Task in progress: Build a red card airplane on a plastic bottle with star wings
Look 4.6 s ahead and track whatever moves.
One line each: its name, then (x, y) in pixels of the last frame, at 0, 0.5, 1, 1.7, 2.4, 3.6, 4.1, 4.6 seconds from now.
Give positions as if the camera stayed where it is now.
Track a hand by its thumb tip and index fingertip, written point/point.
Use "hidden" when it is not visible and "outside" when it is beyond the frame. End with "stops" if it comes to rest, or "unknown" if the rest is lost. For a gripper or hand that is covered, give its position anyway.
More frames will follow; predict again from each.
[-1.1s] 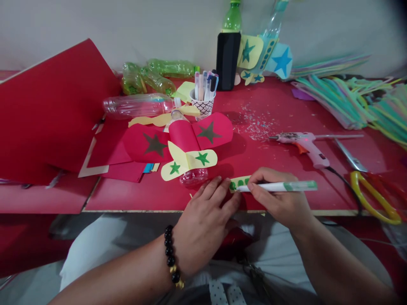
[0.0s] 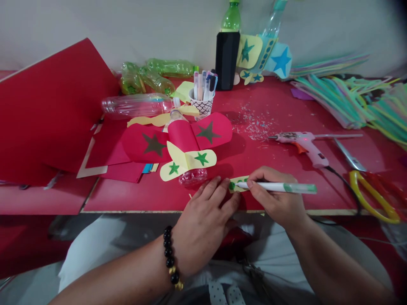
white marker with green end: (277, 186) (335, 179) (301, 183) (284, 178) stops
yellow paper strip with green dots: (239, 183) (239, 183) (239, 183) (239, 183) (237, 176) (243, 181) (242, 183) (261, 179)
pink hot glue gun: (301, 143) (301, 143) (301, 143) (301, 143) (301, 143) (353, 160) (365, 214) (402, 233)
left hand: (234, 219)/(239, 193) (228, 216)/(239, 195) (234, 209)/(241, 187) (242, 191)/(246, 171) (241, 190)/(245, 178) (247, 212)/(244, 212) (245, 214)/(245, 218) (253, 188)/(247, 192)
right hand: (248, 183)/(249, 189) (305, 165)/(305, 162) (288, 181)/(281, 167) (320, 175)/(310, 155) (351, 176)/(356, 167) (345, 183)/(343, 190) (342, 232)/(334, 220) (365, 242)/(349, 234)

